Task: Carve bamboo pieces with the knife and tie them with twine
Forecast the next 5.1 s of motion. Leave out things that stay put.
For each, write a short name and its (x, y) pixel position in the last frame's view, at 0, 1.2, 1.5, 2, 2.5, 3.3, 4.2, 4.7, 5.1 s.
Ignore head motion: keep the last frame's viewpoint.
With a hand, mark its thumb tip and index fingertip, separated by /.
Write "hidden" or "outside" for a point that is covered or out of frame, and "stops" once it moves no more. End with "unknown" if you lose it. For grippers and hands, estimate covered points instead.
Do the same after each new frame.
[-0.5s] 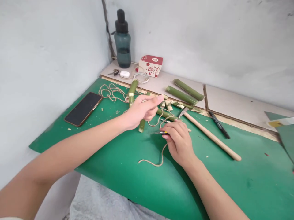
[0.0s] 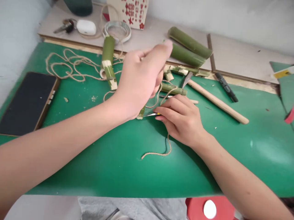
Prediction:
green bamboo tube with carved end: (142, 111) (158, 85) (155, 94) (163, 103) (160, 110) (157, 118) (155, 120) (153, 121) (150, 119)
yellow utility knife: (158, 114) (173, 115) (170, 114) (165, 114) (157, 117) (167, 113) (170, 110) (170, 111) (167, 108)
left hand: (175, 39)/(153, 69) (214, 67)/(163, 105) (205, 73)/(160, 110) (198, 52)/(176, 99) (180, 68)/(187, 75) (180, 79)/(183, 89) (175, 95)/(184, 104) (175, 92)/(180, 103) (176, 95)/(179, 107)
right hand: (155, 115)/(153, 112) (155, 117)/(151, 115) (151, 116)/(150, 117) (155, 117)/(152, 114) (156, 118)/(152, 113) (152, 117)/(149, 114) (150, 113)/(148, 112) (152, 114)/(149, 110) (148, 112)/(148, 112)

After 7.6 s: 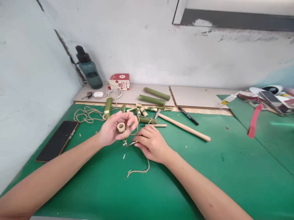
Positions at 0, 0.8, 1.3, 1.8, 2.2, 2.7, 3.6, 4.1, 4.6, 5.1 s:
green bamboo tube with carved end: (122, 129) (107, 110) (83, 104) hidden (62, 199) (125, 133) (122, 133) (117, 133) (118, 115) (114, 119)
yellow utility knife: (136, 142) (144, 130) (154, 134) (154, 134) (154, 134) (154, 134) (160, 126) (158, 127) (159, 130) (168, 125)
length of jute twine: (148, 163) (148, 163) (145, 144) (121, 175) (121, 207) (158, 130) (150, 149) stops
left hand: (122, 110)/(128, 127) (96, 89)/(111, 102) (64, 72)/(97, 98) unknown
right hand: (135, 143)/(133, 141) (143, 132)/(140, 130) (123, 156)/(119, 137) outside (136, 174)/(135, 177) (170, 121)/(166, 111) (160, 129)/(160, 115) (161, 133)/(158, 117) (155, 130)/(153, 123) (160, 125)/(159, 116)

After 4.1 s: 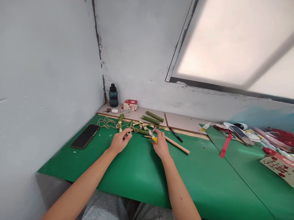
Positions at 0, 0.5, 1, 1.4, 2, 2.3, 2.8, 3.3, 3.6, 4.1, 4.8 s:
green bamboo tube with carved end: (127, 135) (130, 125) (128, 126) (133, 128) (136, 135) (137, 134) (137, 136) (137, 138) (132, 127) (123, 124) (127, 129)
yellow utility knife: (154, 138) (154, 139) (159, 135) (150, 137) (148, 138) (157, 134) (153, 136) (152, 137) (161, 136) (149, 142) (148, 146)
left hand: (131, 135)/(132, 131) (129, 133)/(128, 126) (124, 134)/(129, 130) (132, 131)/(133, 134) (134, 136)/(135, 140) (134, 136)/(135, 140) (135, 138)/(136, 141) (136, 140)/(135, 142) (130, 131)/(131, 134) (126, 128)/(125, 127) (130, 128)/(130, 131)
right hand: (155, 142)/(154, 131) (151, 139)/(150, 134) (155, 135)/(155, 130) (149, 137)/(147, 135) (145, 137)/(144, 135) (154, 133)/(154, 132) (148, 135)/(148, 134) (147, 137)/(148, 138) (157, 133)/(158, 135) (151, 138)/(149, 140) (153, 135)/(150, 138)

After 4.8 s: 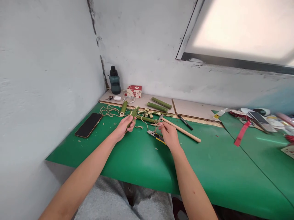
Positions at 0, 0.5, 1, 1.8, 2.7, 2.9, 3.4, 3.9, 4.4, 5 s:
green bamboo tube with carved end: (132, 117) (130, 121) (137, 127) (137, 127) (125, 116) (125, 116) (129, 120) (133, 121) (133, 121) (135, 123)
length of jute twine: (155, 124) (155, 125) (144, 127) (146, 128) (153, 125) (145, 130) (148, 137) stops
left hand: (135, 116)/(135, 119) (135, 118)/(135, 119) (144, 135)/(140, 131) (145, 137)/(140, 131) (132, 124)/(130, 120) (130, 118)/(129, 117) (133, 119)/(132, 117) (137, 122)/(136, 119) (138, 122)/(138, 118) (140, 132)/(139, 121)
right hand: (160, 123)/(157, 126) (160, 123)/(156, 126) (141, 135)/(145, 132) (153, 132)/(150, 118) (188, 125)/(196, 118) (169, 132)/(165, 126) (135, 153)/(129, 160) (137, 150)/(131, 156) (134, 149)/(132, 156) (137, 146)/(133, 152)

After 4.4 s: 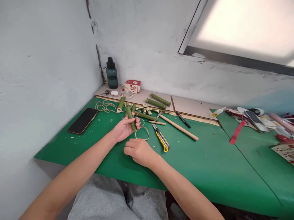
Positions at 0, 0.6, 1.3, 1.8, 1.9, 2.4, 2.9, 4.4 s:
green bamboo tube with carved end: (131, 118) (134, 119) (124, 112) (124, 112) (125, 113) (130, 116) stops
length of jute twine: (147, 135) (148, 134) (138, 123) (127, 147) (126, 147) (127, 149) (130, 149) (141, 150)
left hand: (136, 119)/(136, 114) (139, 130)/(137, 118) (136, 121)/(128, 109) (136, 120)/(127, 110) (138, 121)/(129, 111) (141, 124)/(133, 114) (140, 120)/(134, 115) (135, 113)/(135, 117)
right hand: (132, 147)/(129, 154) (135, 143)/(130, 150) (136, 138)/(131, 141) (130, 134)/(130, 135) (129, 133)/(129, 139) (131, 131)/(132, 137) (134, 128)/(134, 134) (140, 125)/(139, 131)

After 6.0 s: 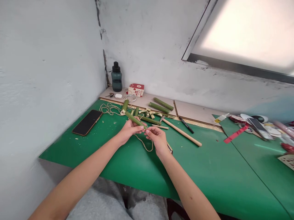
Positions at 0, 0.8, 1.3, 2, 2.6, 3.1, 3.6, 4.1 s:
green bamboo tube with carved end: (135, 119) (135, 120) (135, 120) (134, 119) (124, 114) (121, 113) (113, 114) (128, 116)
length of jute twine: (148, 150) (146, 146) (146, 142) (143, 139) (135, 138) (133, 138) (138, 137) (150, 131)
left hand: (146, 127)/(140, 122) (145, 126)/(140, 122) (144, 126)/(140, 122) (143, 125)/(139, 121) (134, 116)/(130, 114) (127, 112)/(127, 113) (122, 112)/(119, 111) (127, 119)/(124, 107)
right hand: (145, 130)/(147, 130) (147, 129)/(147, 129) (147, 130)/(150, 129) (147, 129)/(147, 129) (145, 129)/(144, 131) (142, 133)/(140, 133) (160, 124)/(159, 123) (160, 125)/(158, 121)

